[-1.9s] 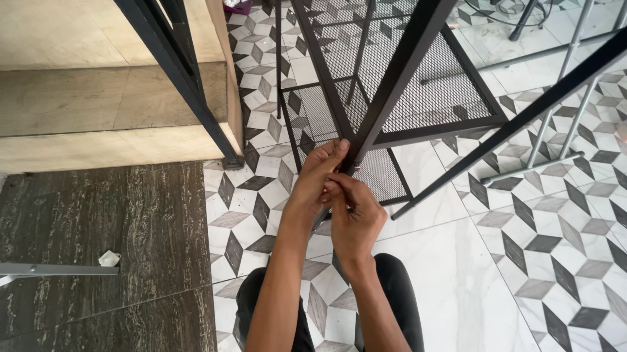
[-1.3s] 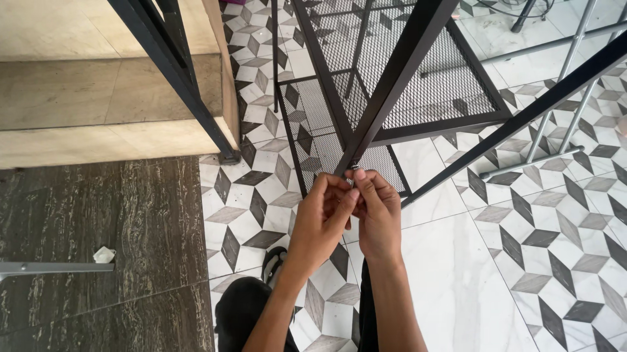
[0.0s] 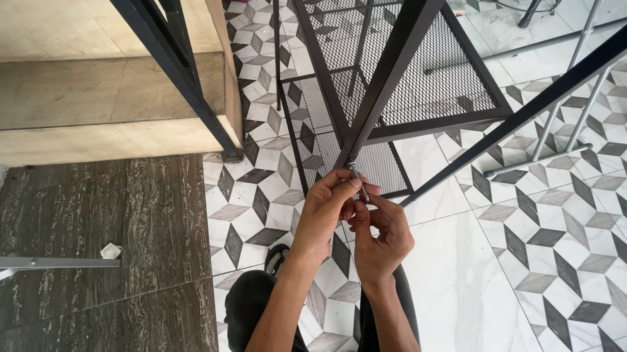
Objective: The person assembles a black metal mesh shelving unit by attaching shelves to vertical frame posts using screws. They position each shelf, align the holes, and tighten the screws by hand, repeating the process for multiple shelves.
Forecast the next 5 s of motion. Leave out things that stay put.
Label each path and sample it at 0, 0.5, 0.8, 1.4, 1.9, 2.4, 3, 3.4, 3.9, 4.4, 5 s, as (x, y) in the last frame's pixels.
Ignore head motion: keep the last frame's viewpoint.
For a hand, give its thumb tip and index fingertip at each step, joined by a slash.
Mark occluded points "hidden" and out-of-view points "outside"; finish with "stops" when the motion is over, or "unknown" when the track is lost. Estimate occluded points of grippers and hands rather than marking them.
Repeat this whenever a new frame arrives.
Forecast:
right hand: (358, 205)/(370, 196) (375, 195)/(372, 189) (374, 196)/(368, 204) (366, 199)/(373, 192) (377, 195)/(364, 204) (369, 201)/(372, 194) (379, 190)/(364, 206) (371, 195)/(368, 205) (364, 198)/(365, 206) (382, 193)/(363, 218) (365, 199)/(362, 213)

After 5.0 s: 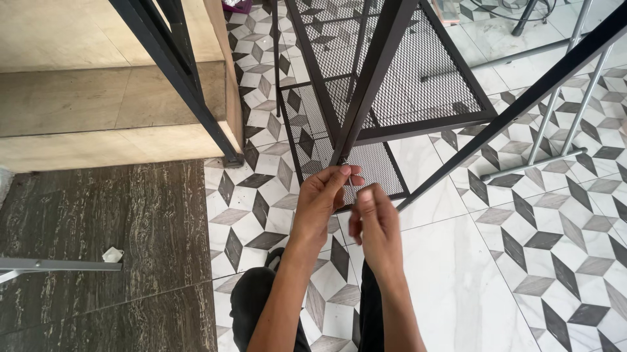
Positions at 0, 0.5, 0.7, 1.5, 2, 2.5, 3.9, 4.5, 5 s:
black mesh shelving unit: (385, 86) (385, 86) (385, 86) (385, 86) (385, 86) (385, 86) (385, 86) (385, 86) (369, 96)
small metal hex key: (352, 182) (351, 185) (353, 184) (354, 184) (358, 186) (360, 185) (352, 183) (337, 193) (312, 166)
left hand: (348, 166)/(360, 170) (351, 167)/(357, 175) (347, 168)/(357, 174) (348, 167)/(355, 176) (354, 169)/(359, 176) (350, 169)/(358, 175) (344, 172)/(358, 174) (334, 172)/(343, 184) (335, 160)/(333, 167)
right hand: (357, 193)/(354, 207) (347, 193)/(354, 194) (358, 191)/(342, 209) (363, 193)/(353, 216) (359, 194)/(362, 210) (359, 186)/(365, 205) (358, 192)/(372, 210) (350, 171)/(355, 174) (337, 169)/(349, 168)

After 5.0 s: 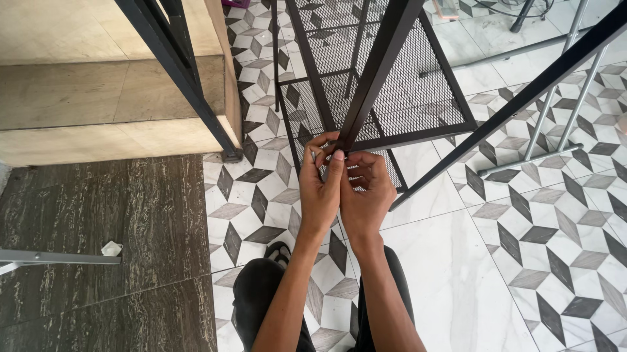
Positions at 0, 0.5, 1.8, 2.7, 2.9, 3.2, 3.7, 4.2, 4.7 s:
black mesh shelving unit: (375, 86) (373, 89) (354, 69) stops
U-shaped black metal frame: (375, 73) (375, 73) outside outside outside outside outside hidden hidden
left hand: (338, 151)/(336, 157) (337, 149)/(326, 160) (251, 103)/(253, 110) outside/(355, 15) (375, 5)/(355, 25) outside/(346, 10) outside outside/(359, 21) (378, 0)/(363, 22)
right hand: (339, 160)/(352, 159) (339, 163)/(349, 158) (302, 142)/(305, 133) outside outside outside outside outside outside

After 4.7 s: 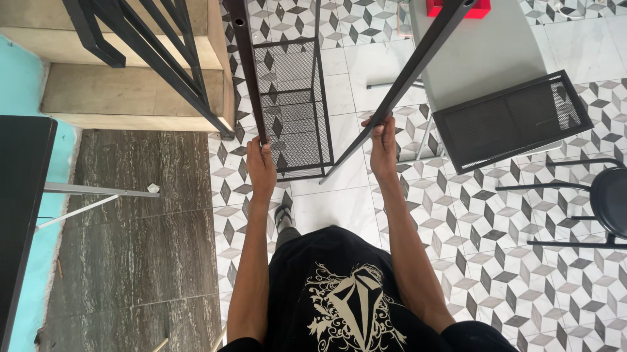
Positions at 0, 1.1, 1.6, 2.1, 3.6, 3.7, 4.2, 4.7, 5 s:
U-shaped black metal frame: (251, 78) (224, 83) (205, 93) (215, 92) (313, 78) (330, 58) (401, 2) (444, 4) (457, 7)
left hand: (264, 142)/(265, 138) (261, 160)/(246, 157) (359, 139)/(353, 127) (357, 137)/(349, 141) (285, 157)/(274, 163) (294, 126)/(280, 137) (351, 12)/(331, 22) (387, 22)/(370, 34) (400, 24)/(382, 29)
right hand: (381, 122)/(372, 119) (356, 118)/(360, 124) (349, 112)/(354, 133) (394, 30)/(398, 64) (438, 87)/(433, 104) (453, 81)/(445, 94) (456, 68)/(448, 78) (475, 64)/(475, 73) (485, 65)/(488, 76)

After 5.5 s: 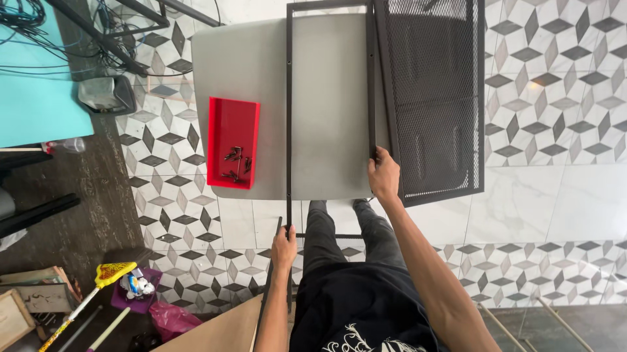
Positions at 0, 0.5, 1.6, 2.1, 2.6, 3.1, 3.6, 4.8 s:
black mesh shelf panel: (433, 98) (433, 98) (416, 97) (364, 111) stops
small metal hex key: hidden hidden hidden hidden (273, 183) (333, 244) hidden (430, 295)
left hand: (292, 226)/(288, 229) (316, 200)/(314, 197) (374, 154)/(373, 145) (244, 150)/(248, 144) (254, 176)/(267, 164) (314, 240)/(320, 220) (354, 307)/(355, 290) (412, 329)/(401, 322)
right hand: (371, 157)/(377, 146) (448, 153)/(471, 150) (454, 174)/(472, 175) (289, 165)/(287, 162) (291, 173)/(286, 182) (335, 242)/(327, 244) (372, 316)/(370, 318) (436, 301)/(436, 296)

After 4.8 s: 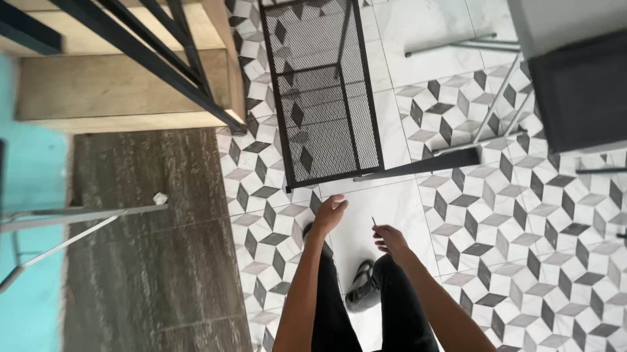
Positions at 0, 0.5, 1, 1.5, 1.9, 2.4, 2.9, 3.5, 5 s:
black mesh shelving unit: (321, 93) (338, 130) (315, 145) (281, 148) (276, 161) (298, 153) (331, 134) (341, 157) (336, 148)
small metal hex key: (374, 223) (378, 185) (376, 182) (377, 150) (377, 113) (427, 156) (448, 192) (441, 191) (432, 195)
left hand: (348, 201)/(343, 195) (385, 160)/(390, 159) (347, 188)/(357, 196) (239, 226)/(253, 228) (213, 255)/(220, 244) (199, 222)/(208, 204) (207, 166)/(213, 153) (218, 175)/(214, 175) (415, 182)/(421, 189)
right hand: (373, 229)/(372, 232) (374, 187)/(371, 187) (375, 184)/(369, 187) (357, 128)/(355, 123) (362, 116)/(372, 121) (410, 155)/(418, 163) (432, 188)/(436, 197) (432, 188)/(429, 193) (436, 200)/(432, 199)

